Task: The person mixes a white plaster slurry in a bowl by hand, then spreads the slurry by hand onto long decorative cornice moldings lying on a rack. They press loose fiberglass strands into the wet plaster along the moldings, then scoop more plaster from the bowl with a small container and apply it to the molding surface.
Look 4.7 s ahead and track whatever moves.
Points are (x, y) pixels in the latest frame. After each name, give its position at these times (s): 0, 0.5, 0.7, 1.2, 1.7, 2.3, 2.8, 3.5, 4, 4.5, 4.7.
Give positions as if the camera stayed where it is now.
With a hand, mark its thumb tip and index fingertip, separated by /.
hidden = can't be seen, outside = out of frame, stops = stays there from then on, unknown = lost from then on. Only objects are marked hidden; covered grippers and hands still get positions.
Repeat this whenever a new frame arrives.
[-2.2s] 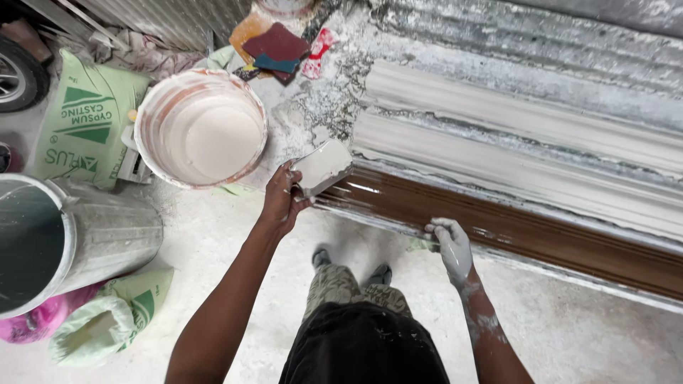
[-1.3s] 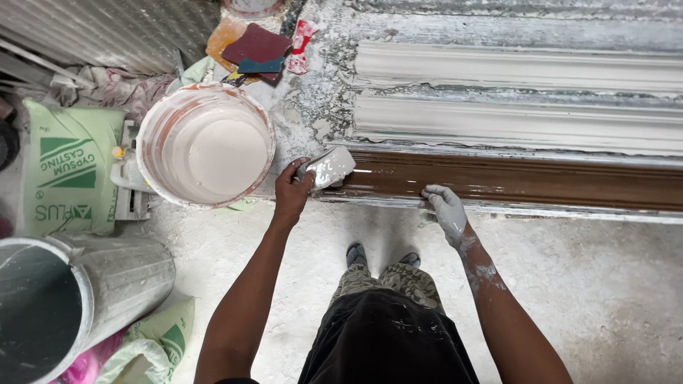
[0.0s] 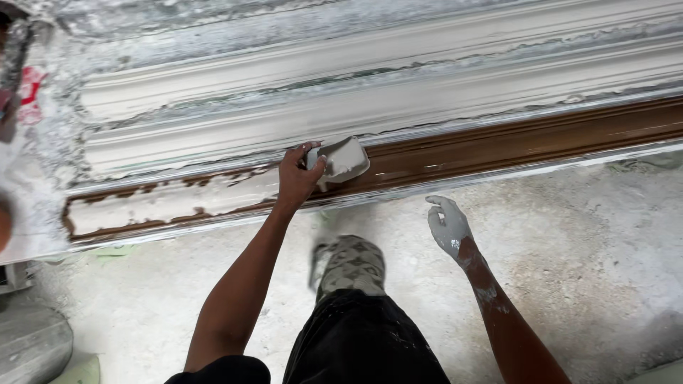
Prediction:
small plaster-coated plastic scoop container: (340, 161) (537, 115) (609, 104) outside outside outside outside outside (544, 188) (264, 223) (121, 244)
left hand: (324, 157)/(317, 143) (518, 115)/(512, 102) (587, 106)/(580, 90) outside outside outside outside outside (561, 192)/(559, 180) (307, 220)/(285, 211) (172, 245)/(138, 237)
right hand: (432, 210)/(429, 199) (593, 158)/(584, 149) (673, 143)/(663, 134) outside outside outside outside outside (605, 129)/(612, 144) (347, 169)/(359, 184) (235, 188)/(249, 203)

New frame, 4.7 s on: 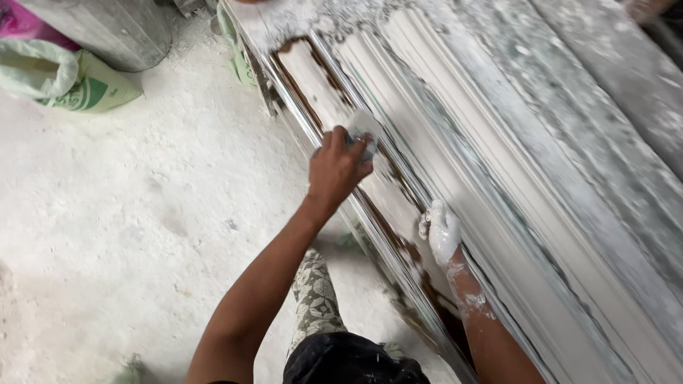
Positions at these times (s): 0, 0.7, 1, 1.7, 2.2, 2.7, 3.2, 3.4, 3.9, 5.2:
small plaster-coated plastic scoop container: (361, 130) (284, 19) (281, 18) outside stops
left hand: (371, 172)/(373, 142) (281, 64)/(283, 42) (279, 68)/(280, 44) (277, 4)/(276, 9) (325, 69)/(288, 46) (360, 140)/(327, 108) (483, 316)/(447, 294) outside/(492, 365) outside outside
right hand: (438, 200)/(426, 218) (355, 87)/(348, 99) (338, 86)/(336, 89) outside/(318, 17) (296, 54)/(298, 43) (344, 121)/(340, 102) (470, 314)/(455, 284) outside/(504, 352) outside outside

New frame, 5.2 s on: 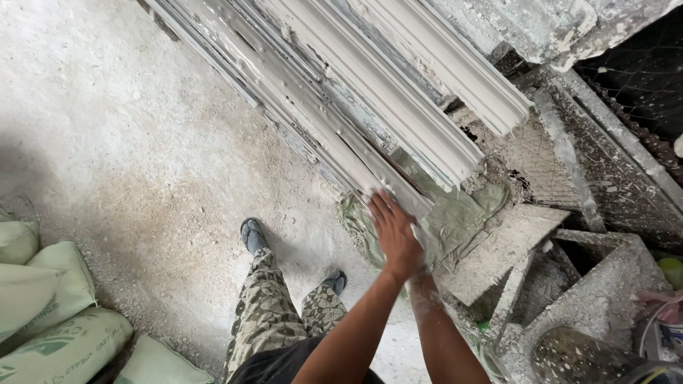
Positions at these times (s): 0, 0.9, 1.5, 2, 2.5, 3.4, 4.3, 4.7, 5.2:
left hand: (410, 219)/(380, 190) (226, 168)/(266, 158) outside/(68, 4) outside outside outside outside outside outside
right hand: (417, 224)/(402, 208) (356, 171)/(354, 137) (192, 2)/outside outside outside outside outside outside outside

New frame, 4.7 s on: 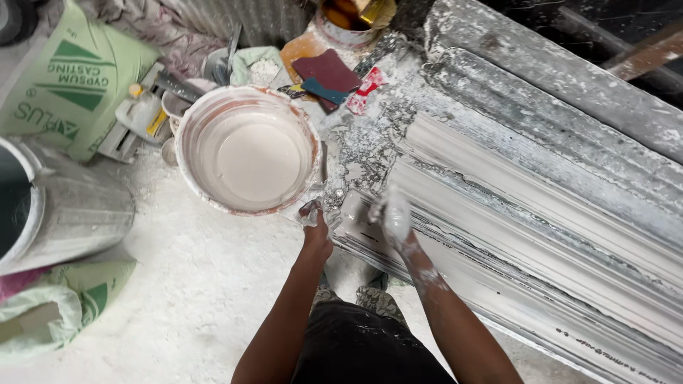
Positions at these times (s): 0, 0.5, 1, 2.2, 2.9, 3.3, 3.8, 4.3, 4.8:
small plaster-coated plastic scoop container: hidden (317, 168) (374, 198) (271, 150) (314, 163) (349, 203) (347, 214) (346, 215) (366, 224)
left hand: (318, 196)/(309, 194) (305, 178)/(288, 178) (363, 222)/(351, 189) (260, 146)/(237, 137) (264, 165)/(279, 149) (308, 201)/(313, 185) (320, 203)/(326, 190) (325, 207)/(331, 193) (342, 217)/(349, 202)
right hand: (389, 185)/(378, 202) (415, 214)/(401, 229) (426, 217)/(411, 229) (396, 199)/(389, 211) (447, 236)/(441, 245) (486, 291)/(480, 300) (480, 308)/(473, 315) (472, 304)/(463, 312) (481, 326)/(472, 332)

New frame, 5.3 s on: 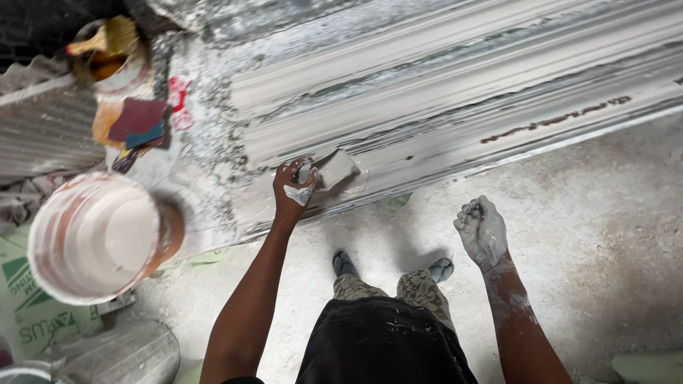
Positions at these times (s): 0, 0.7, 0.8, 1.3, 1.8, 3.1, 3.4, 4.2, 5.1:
small plaster-coated plastic scoop container: (333, 170) (574, 95) (613, 83) outside outside outside outside outside outside
left hand: (314, 173)/(310, 159) (563, 94)/(558, 77) (603, 82)/(600, 65) outside outside outside outside outside outside
right hand: (482, 197)/(476, 206) outside outside outside outside outside outside outside outside

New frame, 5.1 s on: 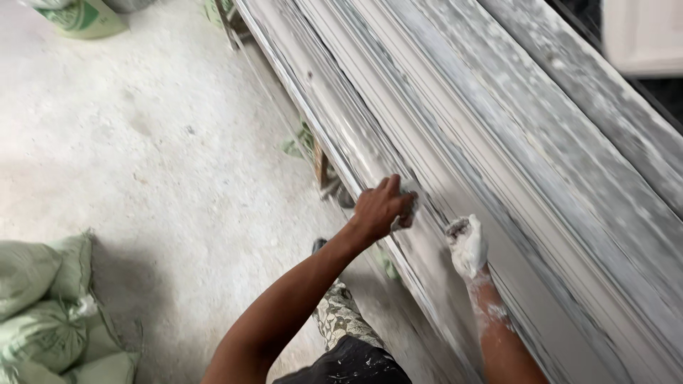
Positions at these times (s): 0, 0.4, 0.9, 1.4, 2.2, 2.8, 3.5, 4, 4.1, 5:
small plaster-coated plastic scoop container: (407, 203) (321, 72) outside outside outside hidden hidden hidden hidden hidden
left hand: (400, 204)/(410, 190) (323, 84)/(322, 67) outside outside (259, 2)/outside (332, 95)/(305, 68) (447, 254)/(413, 227) outside/(502, 360) outside outside
right hand: (476, 209)/(463, 216) (378, 97)/(366, 110) outside/(288, 5) outside outside (319, 82)/(313, 63) (437, 251)/(429, 226) outside/(525, 357) outside outside

